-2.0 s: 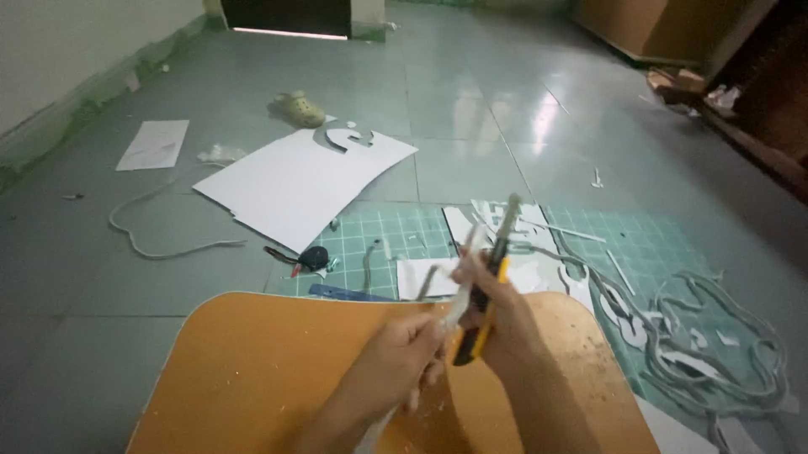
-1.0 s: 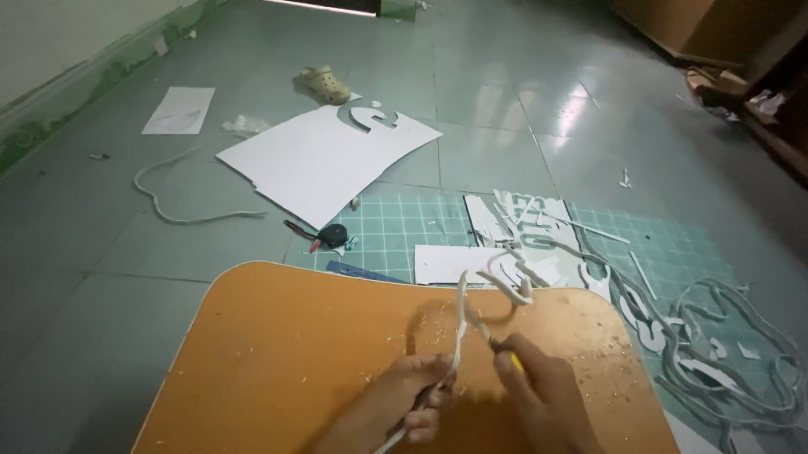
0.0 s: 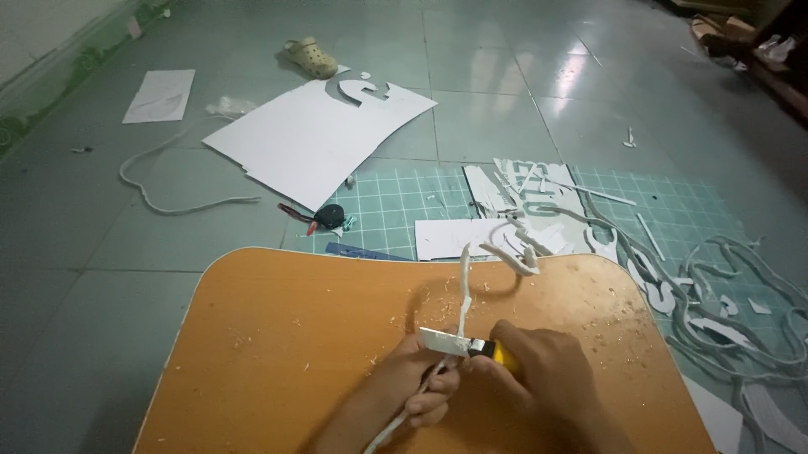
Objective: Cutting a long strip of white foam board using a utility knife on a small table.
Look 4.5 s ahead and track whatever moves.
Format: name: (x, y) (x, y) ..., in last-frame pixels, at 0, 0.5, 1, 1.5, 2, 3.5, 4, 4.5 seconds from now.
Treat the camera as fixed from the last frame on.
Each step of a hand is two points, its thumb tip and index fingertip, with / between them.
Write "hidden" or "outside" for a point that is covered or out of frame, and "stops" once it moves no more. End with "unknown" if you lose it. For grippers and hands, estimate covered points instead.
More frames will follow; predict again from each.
yellow and black utility knife: (497, 352) (505, 346) (501, 358) (498, 353) (503, 334) (497, 357) (495, 351) (497, 336)
left hand: (458, 338)/(461, 357) (457, 354)/(468, 365) (457, 329)/(453, 363) (458, 335)/(460, 358) (461, 332)/(456, 365) (453, 325)/(455, 355) (451, 333)/(457, 355) (452, 337)/(469, 349)
right hand: (471, 361)/(501, 361) (485, 354)/(504, 354) (472, 368)/(505, 372) (472, 360)/(508, 365) (483, 339)/(512, 343) (472, 367)/(505, 368) (469, 360)/(503, 359) (481, 337)/(494, 352)

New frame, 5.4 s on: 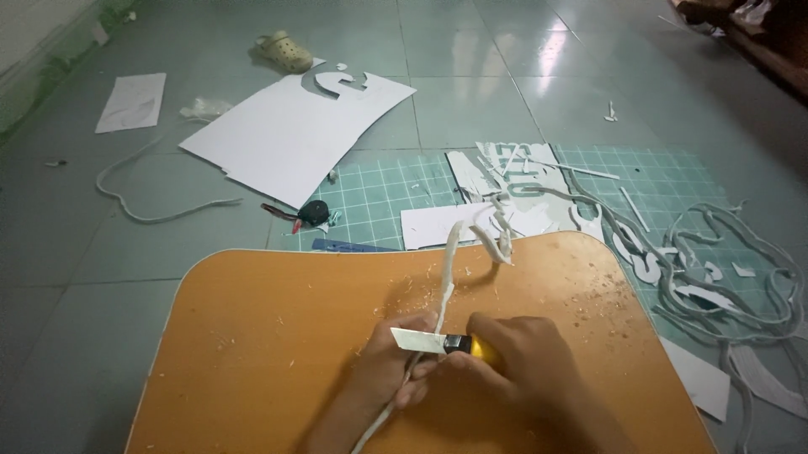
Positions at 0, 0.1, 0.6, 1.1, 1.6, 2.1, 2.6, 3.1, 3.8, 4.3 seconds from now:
left hand: (437, 322)/(430, 356) (437, 318)/(437, 352) (433, 320)/(429, 345) (436, 326)/(441, 346) (436, 314)/(433, 352) (435, 320)/(436, 349) (436, 319)/(439, 349) (423, 326)/(433, 343) stops
right hand: (449, 357)/(487, 356) (447, 356)/(489, 357) (444, 348)/(485, 347) (461, 351)/(491, 351) (452, 357)/(492, 355) (451, 356)/(489, 356) (450, 356)/(491, 352) (454, 350)/(489, 350) (452, 345)/(492, 346) (452, 342)/(496, 345)

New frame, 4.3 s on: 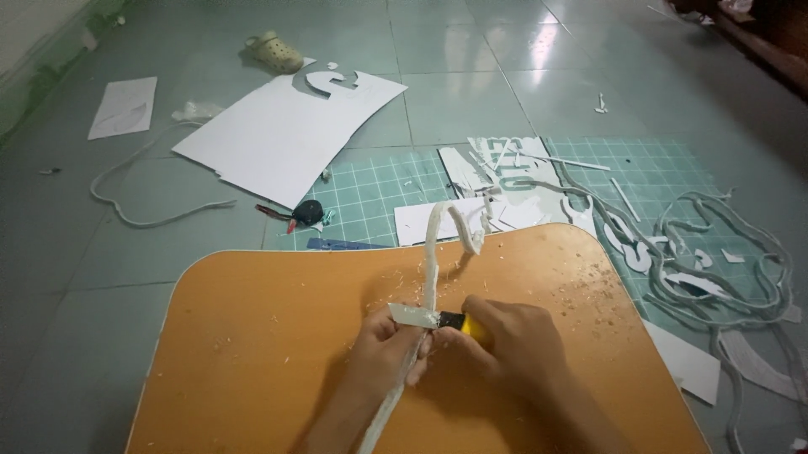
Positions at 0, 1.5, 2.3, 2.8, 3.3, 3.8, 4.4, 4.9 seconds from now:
yellow and black utility knife: (467, 324) (485, 295) (476, 304) (475, 305) (481, 304) (478, 303) (487, 292) (471, 316)
long white foam board strip: (431, 293) (437, 292) (437, 278) (435, 277) (441, 278) (439, 278) (439, 290) (436, 288)
left hand: (426, 320)/(426, 334) (432, 315)/(432, 337) (432, 309)/(443, 323) (432, 307)/(443, 333) (437, 310)/(444, 335) (434, 309)/(435, 337) (438, 315)/(436, 341) (433, 323)/(435, 348)
right hand: (442, 334)/(485, 336) (464, 299)/(486, 302) (453, 311)/(480, 312) (453, 310)/(482, 310) (459, 310)/(483, 310) (454, 309)/(485, 313) (465, 298)/(490, 303) (447, 327)/(478, 324)

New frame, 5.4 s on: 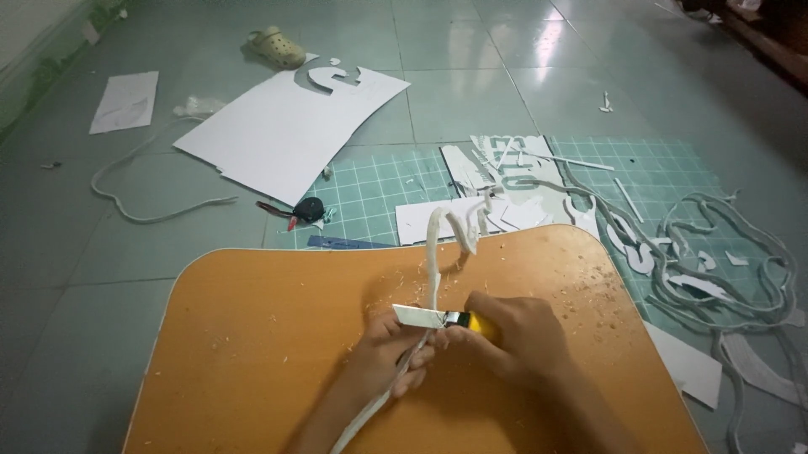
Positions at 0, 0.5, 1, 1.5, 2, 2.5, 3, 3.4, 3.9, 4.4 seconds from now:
left hand: (428, 324)/(441, 346) (429, 317)/(433, 338) (428, 313)/(436, 341) (429, 321)/(433, 340) (432, 323)/(437, 346) (429, 319)/(428, 337) (431, 319)/(437, 343) (424, 314)/(426, 338) (426, 311)/(427, 341) (427, 320)/(434, 339)

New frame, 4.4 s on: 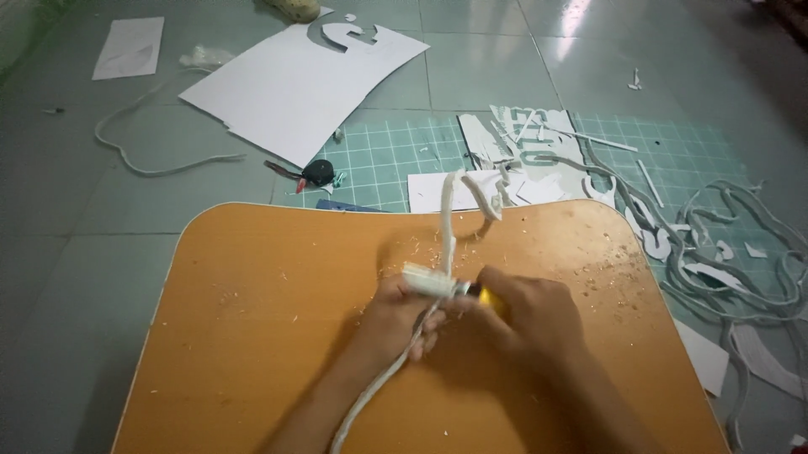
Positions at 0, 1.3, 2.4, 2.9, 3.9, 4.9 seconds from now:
right hand: (457, 304)/(484, 308) (465, 301)/(483, 294) (468, 304)/(483, 302) (468, 292)/(483, 289) (467, 301)/(479, 301) (465, 296)/(499, 298)

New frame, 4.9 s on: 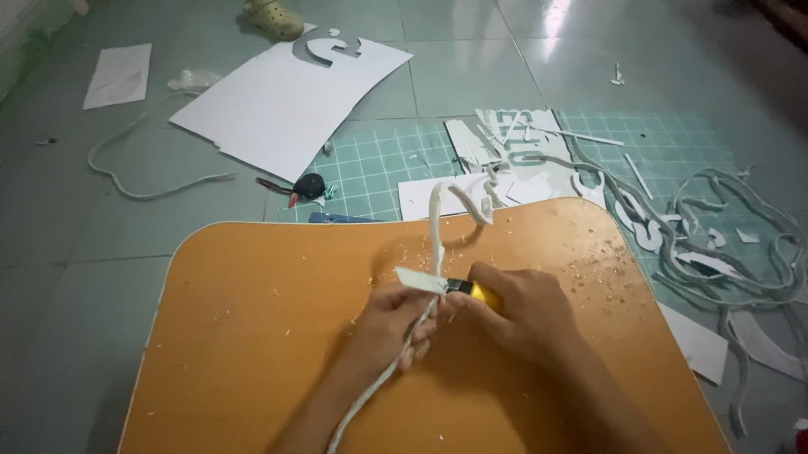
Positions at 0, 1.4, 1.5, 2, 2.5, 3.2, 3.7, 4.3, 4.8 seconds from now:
left hand: (435, 290)/(440, 312) (432, 286)/(431, 315) (432, 283)/(433, 312) (434, 284)/(432, 312) (432, 283)/(433, 310) (424, 281)/(430, 306) (421, 272)/(438, 293) (434, 280)/(447, 301) (429, 285)/(433, 314)
right hand: (454, 300)/(488, 300) (456, 293)/(492, 297) (455, 291)/(489, 296) (454, 293)/(490, 297) (453, 292)/(492, 297) (451, 293)/(492, 297) (453, 280)/(499, 294) (461, 281)/(493, 294) (447, 303)/(485, 307)

